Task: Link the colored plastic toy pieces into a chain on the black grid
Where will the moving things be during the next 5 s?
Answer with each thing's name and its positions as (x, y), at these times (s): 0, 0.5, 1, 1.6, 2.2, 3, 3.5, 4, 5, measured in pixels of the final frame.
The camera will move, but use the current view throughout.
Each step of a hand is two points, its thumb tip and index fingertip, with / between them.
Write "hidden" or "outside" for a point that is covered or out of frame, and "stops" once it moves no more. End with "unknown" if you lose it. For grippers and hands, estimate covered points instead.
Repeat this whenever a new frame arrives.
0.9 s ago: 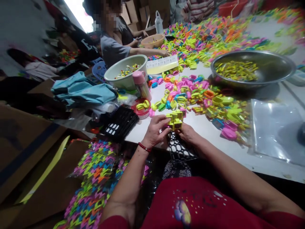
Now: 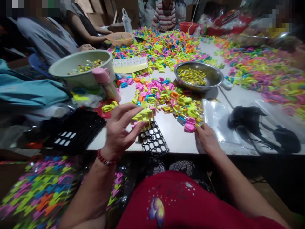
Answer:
black plastic grid: (152, 139) (154, 144) (152, 144) (151, 145) (153, 141) (154, 145) stops
pink toy piece: (190, 128) (160, 124) (157, 125) (156, 123) (154, 115) (155, 117) hidden hidden hidden
pink toy piece: (191, 121) (191, 121) (191, 121) (191, 121) (179, 122) (161, 124) (159, 124) (155, 124) (158, 117)
yellow toy piece: hidden hidden hidden hidden hidden (170, 118) (170, 118) (170, 118) (155, 131)
left hand: (145, 124)/(145, 109) (150, 130)/(153, 119) (149, 131)/(152, 119) (149, 131)/(151, 119) (149, 130)/(154, 118) (154, 129)/(158, 112) (155, 130)/(160, 117) (154, 129)/(160, 117) (149, 147)/(147, 142)
right hand: (199, 131)/(199, 133) (156, 130)/(155, 129) (155, 129)/(152, 129) (155, 130)/(152, 130) (176, 125)/(174, 122) (157, 128)/(156, 127) (159, 129)/(155, 127) (160, 128)/(157, 127) (154, 143)/(154, 140)

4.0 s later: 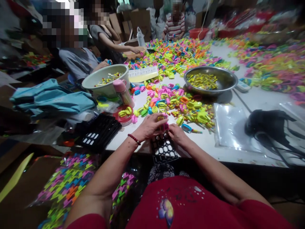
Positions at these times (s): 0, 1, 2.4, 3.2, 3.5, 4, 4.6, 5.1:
black plastic grid: (163, 148) (163, 147) (167, 144) (165, 146) (164, 147) (165, 145) (167, 140) (168, 144)
pink toy piece: (165, 127) (168, 120) (169, 120) (170, 120) (170, 120) (171, 119) (168, 118) (168, 120)
yellow toy piece: (180, 121) (164, 133) (155, 135) (157, 135) (157, 136) (157, 135) (153, 133) hidden
blue toy piece: (187, 128) (187, 128) (187, 128) (165, 131) (162, 132) (163, 132) (159, 130) (159, 131)
left hand: (164, 132)/(169, 120) (159, 148)/(157, 143) (157, 146)/(156, 140) (158, 141)/(160, 140) (158, 141)/(160, 141) (157, 140)/(158, 141) (159, 140)/(157, 139) (160, 141)/(159, 126)
right hand: (170, 131)/(167, 129) (163, 145)/(163, 142) (160, 139)/(158, 137) (164, 140)/(163, 139) (164, 139)/(161, 138) (163, 139)/(160, 137) (212, 125)/(213, 125) (173, 136)/(173, 134)

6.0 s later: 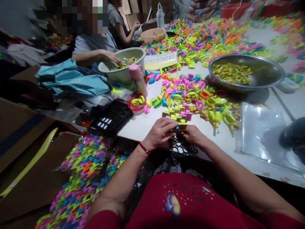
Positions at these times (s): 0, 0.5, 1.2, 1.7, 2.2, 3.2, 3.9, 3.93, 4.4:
black plastic grid: (181, 142) (187, 139) (183, 141) (182, 141) (187, 142) stops
yellow toy piece: hidden (214, 114) (196, 126) (187, 124) hidden hidden hidden hidden hidden
yellow toy piece: hidden hidden (213, 116) (213, 116) (213, 116) (197, 130) (195, 127) (195, 127) (192, 125)
left hand: (175, 135)/(180, 124) (180, 133)/(186, 120) (179, 132)/(183, 122) (180, 133)/(185, 124) (185, 132)/(194, 122) (185, 131)/(191, 122) (187, 131)/(192, 122) (187, 131)/(192, 122) (190, 132)/(196, 121)
right hand: (181, 132)/(177, 132) (197, 128)/(199, 123) (189, 130)/(187, 129) (186, 132)/(181, 131) (193, 129)/(192, 127) (200, 137)/(203, 139) (190, 132)/(189, 129) (190, 131)/(188, 129) (190, 133)/(185, 132)

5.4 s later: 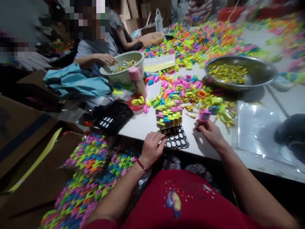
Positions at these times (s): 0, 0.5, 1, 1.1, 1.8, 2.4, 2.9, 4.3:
pink toy piece: (204, 116) (167, 133) (163, 132) (162, 133) (161, 131) (163, 131) (166, 132) (161, 130)
yellow toy piece: hidden hidden hidden hidden (206, 113) (173, 128) (172, 128) (167, 128)
right hand: (196, 126)/(195, 125) (166, 138)/(164, 139) (164, 137)/(162, 137) (166, 136)/(164, 135) (204, 114)/(204, 114) (170, 135)/(166, 135) (169, 135)/(168, 136) (211, 110)/(210, 110)

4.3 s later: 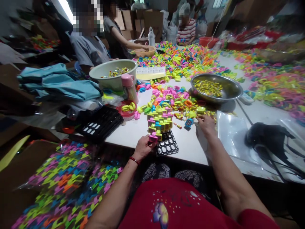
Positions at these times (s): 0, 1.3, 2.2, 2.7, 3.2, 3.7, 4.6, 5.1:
yellow toy piece: (201, 111) (167, 133) hidden hidden hidden hidden hidden hidden
blue toy piece: (189, 124) (189, 124) (187, 121) (178, 130) (171, 132) hidden hidden hidden
yellow toy piece: hidden (211, 124) (211, 124) (211, 124) (211, 124) (211, 124) (177, 129) (175, 129)
left hand: (156, 142)/(155, 142) (160, 141)/(163, 133) (164, 137)/(170, 128) (164, 138)/(170, 127) (166, 139)/(173, 127) (165, 136)/(172, 127) (167, 137)/(172, 128) (168, 137)/(174, 128)
right hand: (198, 118)/(197, 118) (167, 140)/(163, 139) (195, 123)/(193, 122) (170, 138)/(170, 137) (169, 138)/(166, 137) (193, 131)/(194, 128) (174, 135)/(172, 136) (174, 137)/(172, 138)

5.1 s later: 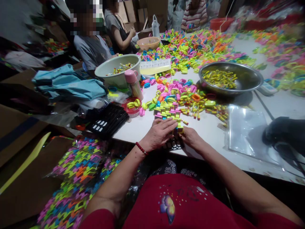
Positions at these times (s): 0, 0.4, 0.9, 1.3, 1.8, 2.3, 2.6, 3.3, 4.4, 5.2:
black plastic grid: (172, 139) (170, 137) (165, 133) (166, 132) (167, 135) (168, 136) (167, 136) (164, 134) (165, 134) (165, 138)
yellow toy piece: hidden hidden hidden hidden (186, 128) (161, 137) (160, 137) (157, 136) (154, 135) (158, 134)
left hand: (173, 135)/(179, 125) (173, 131)/(180, 123) (167, 127)/(173, 118) (164, 147)/(171, 140) (158, 144)/(157, 139) (158, 145)/(156, 142) (158, 145)/(156, 142) (151, 131)/(152, 130) (157, 139)/(158, 141) (158, 141)/(162, 141)
right hand: (179, 134)/(177, 134) (180, 128)/(177, 127) (202, 104)/(200, 104) (202, 111)/(205, 111) (179, 138)/(178, 135) (160, 142)/(158, 141) stops

